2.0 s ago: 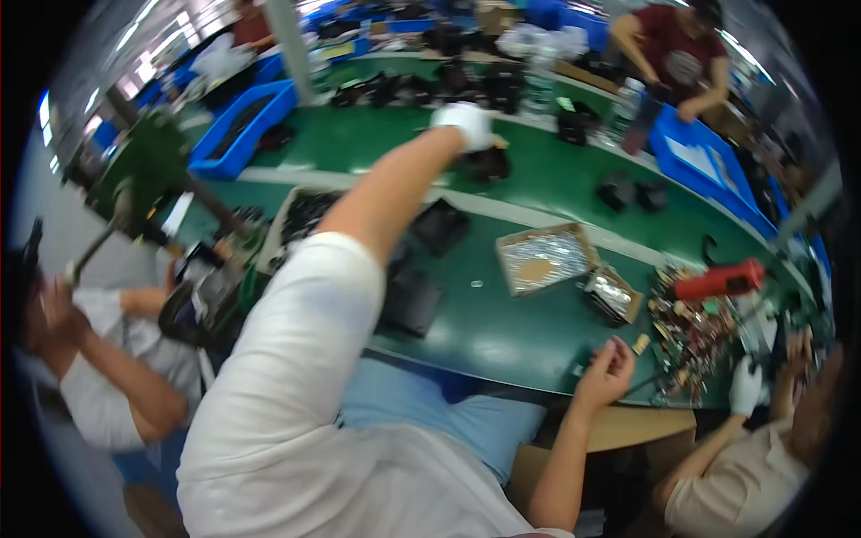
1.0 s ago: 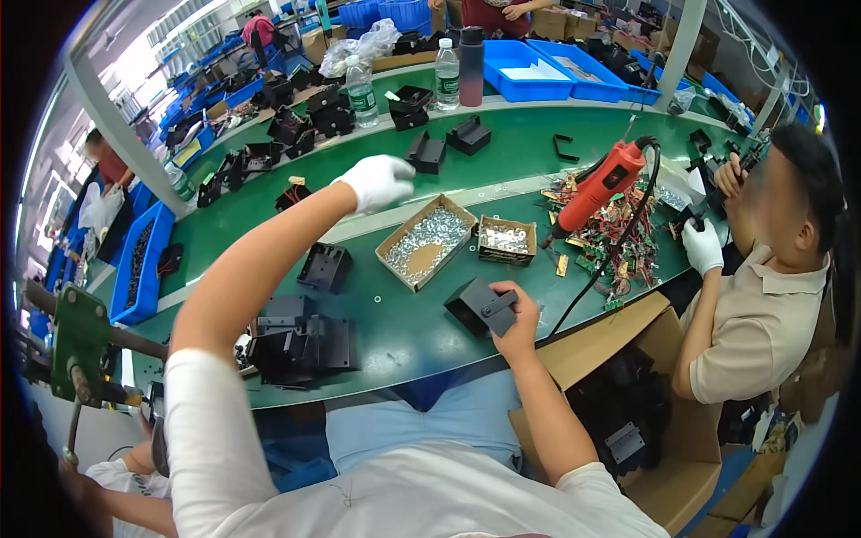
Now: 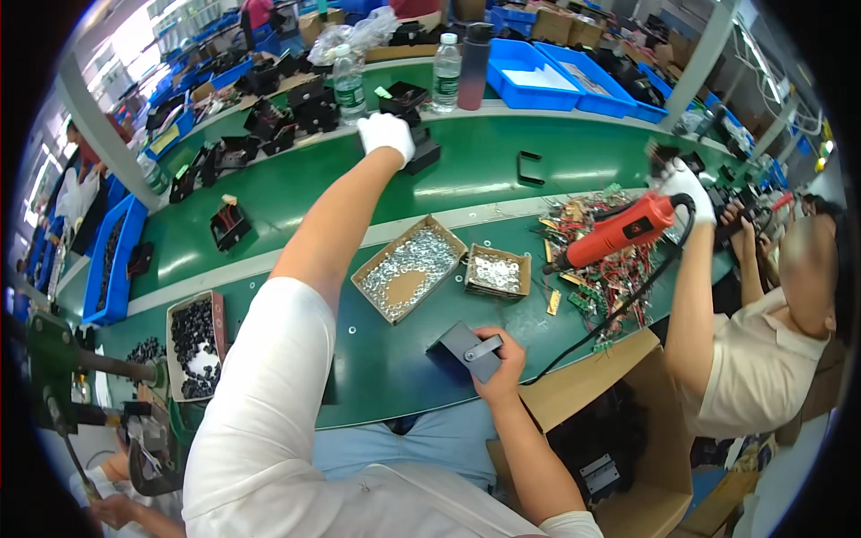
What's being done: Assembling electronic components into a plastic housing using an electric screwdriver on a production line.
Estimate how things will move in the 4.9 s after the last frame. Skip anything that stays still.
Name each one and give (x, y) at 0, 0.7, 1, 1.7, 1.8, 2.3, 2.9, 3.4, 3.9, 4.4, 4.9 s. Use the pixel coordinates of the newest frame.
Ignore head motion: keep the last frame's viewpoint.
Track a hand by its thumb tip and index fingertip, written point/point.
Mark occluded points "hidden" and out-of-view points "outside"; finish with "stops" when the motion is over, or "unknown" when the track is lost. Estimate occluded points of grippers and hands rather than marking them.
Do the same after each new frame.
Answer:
black plastic housing with bracket: (464, 354) (451, 341) (445, 336) (445, 334) (446, 337) (470, 343) (449, 346) (451, 346) (441, 365) (429, 387) (415, 410)
black plastic housing with bracket: (408, 128) (663, 461) hidden hidden hidden hidden hidden hidden hidden hidden hidden
black plastic housing with bracket: (421, 152) (562, 476) hidden hidden hidden hidden hidden hidden hidden hidden hidden
black U-shaped bracket: (523, 168) (523, 168) (523, 168) (523, 168) (504, 170) (438, 179) (349, 188) (329, 257) stops
left hand: (396, 137)/(387, 137) (625, 454)/(614, 428) (579, 451)/(577, 438) (543, 422)/(527, 402) (506, 302)/(488, 292) (417, 188)/(419, 187) (333, 207)/(332, 206) (341, 261)/(352, 216) (355, 227)/(298, 6) (231, 260)/(158, 68) (413, 415)/(411, 380)
right hand: (465, 354)/(471, 336) (455, 324)/(465, 309) (452, 339)/(456, 323) (477, 330)/(479, 320) (461, 334)/(465, 323) (475, 343)/(480, 322) (458, 344)/(462, 328) (463, 345)/(467, 329) (456, 341)/(464, 326) (469, 342)/(476, 327) (430, 414)/(434, 388)

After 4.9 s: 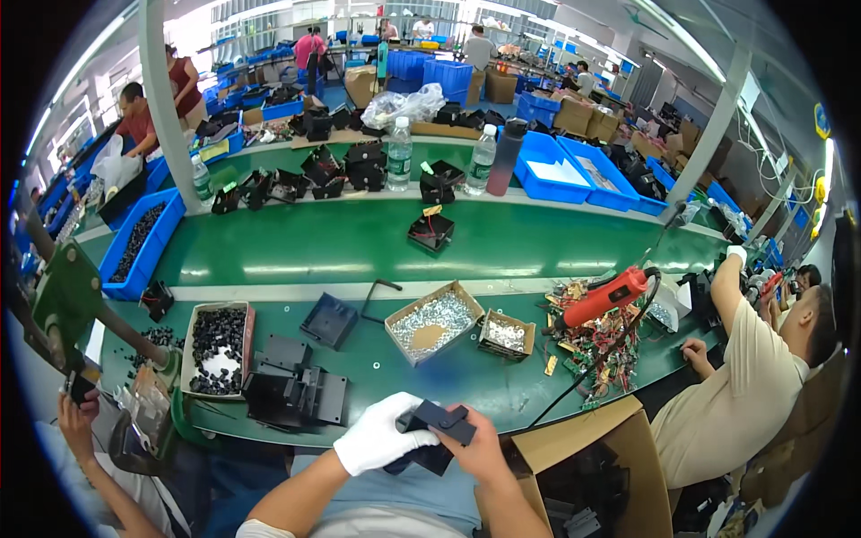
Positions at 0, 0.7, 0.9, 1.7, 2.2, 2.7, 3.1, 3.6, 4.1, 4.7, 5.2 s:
black plastic housing with bracket: (430, 436) (432, 424) (424, 405) (415, 400) (416, 404) (412, 405) (423, 434) (439, 447) (413, 437) stops
small circuit board with red wires and switch: hidden hidden hidden hidden (603, 390) (614, 385) (589, 437) (487, 459) (435, 474) (418, 464) (417, 447)
left hand: (430, 437)/(432, 408) (415, 418)/(412, 400) (408, 404)/(412, 390) (402, 401)/(413, 386) (403, 404)/(413, 386) (400, 405)/(412, 388) (412, 411)/(421, 391) (430, 445)/(432, 417) (391, 431)/(407, 405) (400, 431)/(414, 411) (391, 421)/(405, 396)
right hand: (441, 442)/(449, 420) (452, 438)/(456, 426) (456, 412)/(457, 394) (586, 406)/(580, 406) (607, 389)/(609, 388) (622, 388)/(623, 376) (580, 440)/(579, 420) (475, 450)/(490, 438) (448, 463)/(439, 455) (431, 454)/(424, 442) (440, 467)/(438, 459)

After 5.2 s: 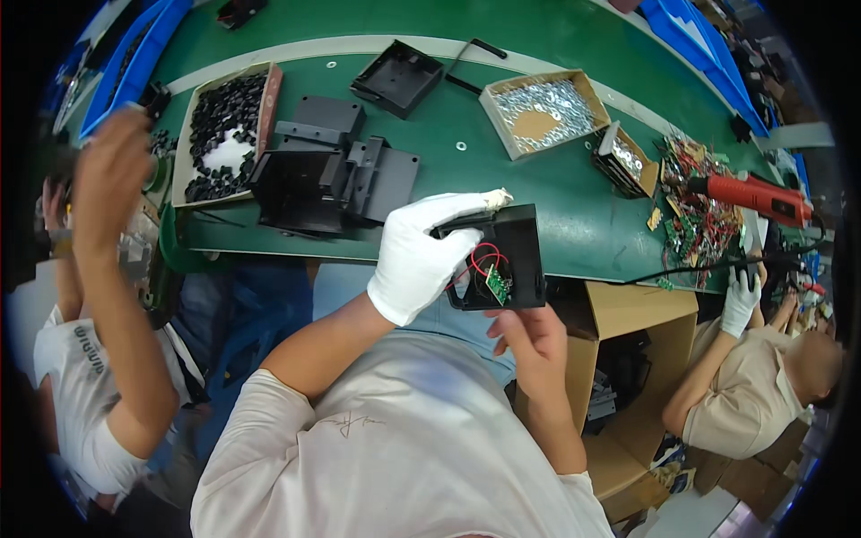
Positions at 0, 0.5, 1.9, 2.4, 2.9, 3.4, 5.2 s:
black plastic housing with bracket: (495, 258) (500, 260) (485, 212) (486, 206) (496, 206) (499, 208) (505, 200)
left hand: (468, 238)/(494, 203) (477, 238)/(506, 204) (490, 266)/(480, 244) (491, 251)/(484, 230) (497, 245)/(496, 226) (504, 243)/(501, 223) (512, 232)/(513, 220)
right hand: (513, 312)/(512, 299) (506, 318)/(499, 323) (627, 169)/(628, 164) (625, 147)/(623, 142) (635, 158)/(632, 151) (636, 155)/(632, 150) (569, 181)/(570, 173)

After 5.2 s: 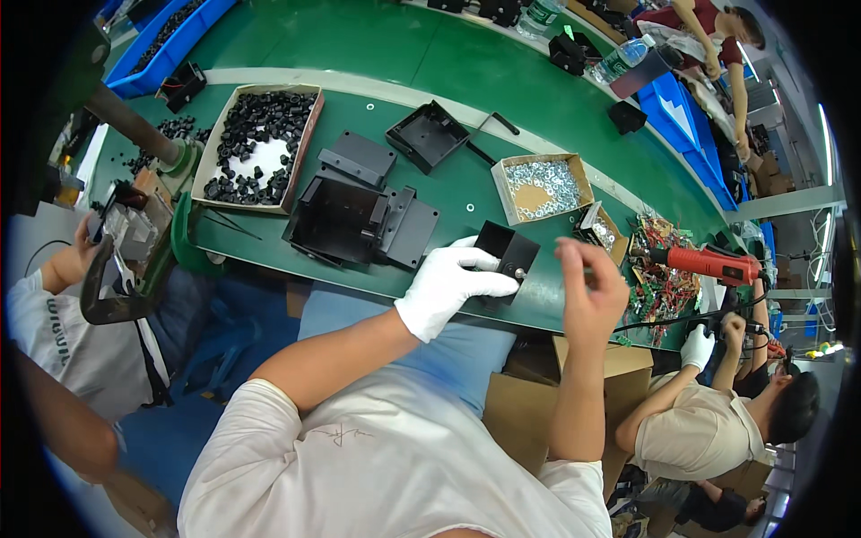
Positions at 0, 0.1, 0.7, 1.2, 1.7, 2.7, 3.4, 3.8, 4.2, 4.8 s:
black plastic housing with bracket: (503, 261) (498, 259) (484, 254) (494, 263) (484, 259) (506, 262) (495, 262) (513, 268) (528, 257) (479, 66)
red electric screwdriver: (710, 264) (710, 264) (710, 264) (710, 264) (709, 255) (639, 343) (681, 361) (688, 307) (697, 296) (717, 259)
left hand: (506, 288)/(506, 278) (504, 286)/(507, 277) (496, 281)/(501, 278) (502, 296)/(503, 284) (497, 286)/(502, 276) (510, 286)/(506, 285) (507, 281)/(508, 284) (516, 304)/(522, 265) (527, 299)/(551, 269) (496, 83)/(494, 61)
right hand: (559, 252)/(560, 245) (572, 210)/(570, 206) (546, 212)/(547, 205) (534, 283)/(542, 276) (706, 246)/(712, 234) (624, 369)/(637, 334) (695, 410)/(716, 339) (658, 291)/(663, 273) (623, 291)/(631, 281) (571, 283)/(582, 281)

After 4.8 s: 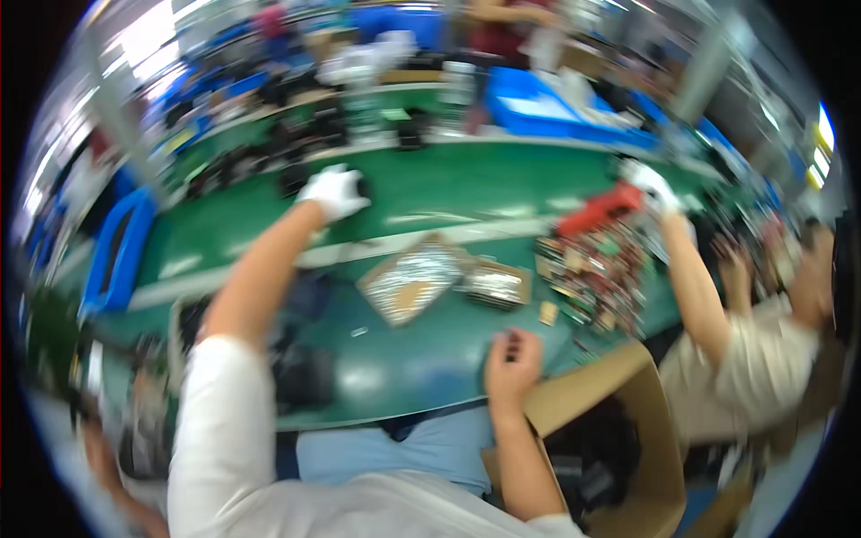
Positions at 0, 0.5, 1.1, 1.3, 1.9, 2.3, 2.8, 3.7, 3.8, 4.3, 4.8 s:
black plastic housing with bracket: (352, 188) (287, 193) stops
black plastic housing with bracket: (296, 179) (271, 182) (445, 393) (424, 413) (392, 411) (420, 388) (412, 367) (428, 394) (430, 396) (412, 409) (407, 394)
small circuit board with red wires and switch: hidden hidden hidden hidden hidden hidden (585, 348) (503, 382) (481, 370) (441, 374) (412, 361)
left hand: (359, 203)/(352, 183) (258, 173)/(258, 170) (329, 326)/(335, 278) (331, 369)/(336, 323) (386, 404)/(378, 378) (412, 408)/(397, 366) (422, 404)/(397, 341) (418, 415)/(428, 359) (418, 421)/(428, 366) (416, 429)/(422, 372) (408, 422)/(377, 358)
right hand: (501, 339)/(511, 332) (493, 335)/(498, 332) (332, 386)/(355, 336) (363, 401)/(373, 357) (416, 407)/(422, 378) (419, 404)/(435, 361) (595, 359)/(597, 359) (480, 417)/(465, 406) (462, 415)/(443, 406) (433, 411)/(418, 407) (448, 422)/(448, 409)

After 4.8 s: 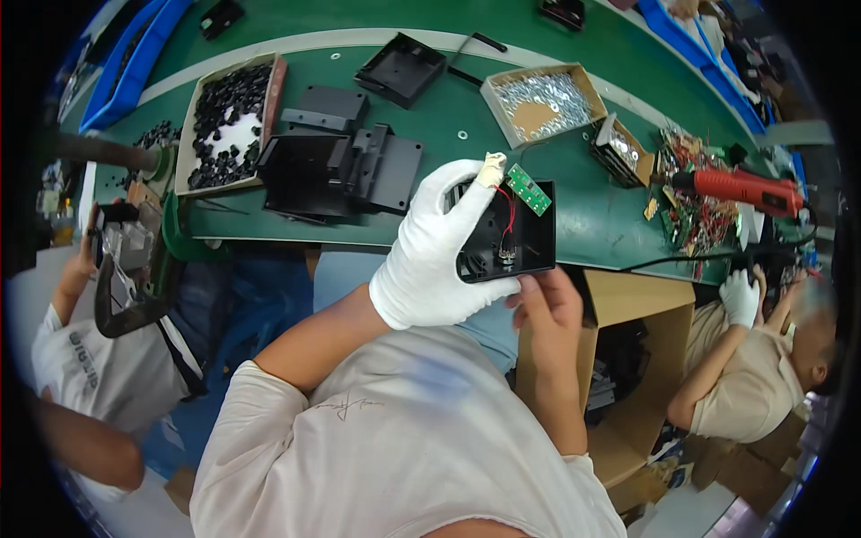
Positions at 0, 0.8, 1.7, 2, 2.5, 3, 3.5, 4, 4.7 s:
black plastic housing with bracket: (509, 231) (527, 241) (479, 181) (485, 184) (500, 181) (509, 182) (497, 181) (488, 175) (512, 179)
small circuit board with red wires and switch: (525, 192) (522, 224) (455, 160) (460, 157) (468, 158) (470, 165) (463, 160) (454, 159) (472, 163)
left hand: (499, 267)/(511, 173) (495, 270)/(522, 253) (459, 234)/(469, 214) (464, 222)/(471, 208) (493, 224)/(497, 208) (505, 225)/(510, 212) (486, 211)/(499, 202) (482, 201)/(495, 189) (511, 225)/(514, 208)
right hand: (532, 280)/(533, 263) (516, 288)/(516, 281) (603, 141)/(602, 137) (622, 139)/(623, 133) (635, 147)/(634, 142) (535, 227)/(548, 210) (560, 118)/(561, 110) (549, 122)/(551, 119) (555, 214)/(558, 208)

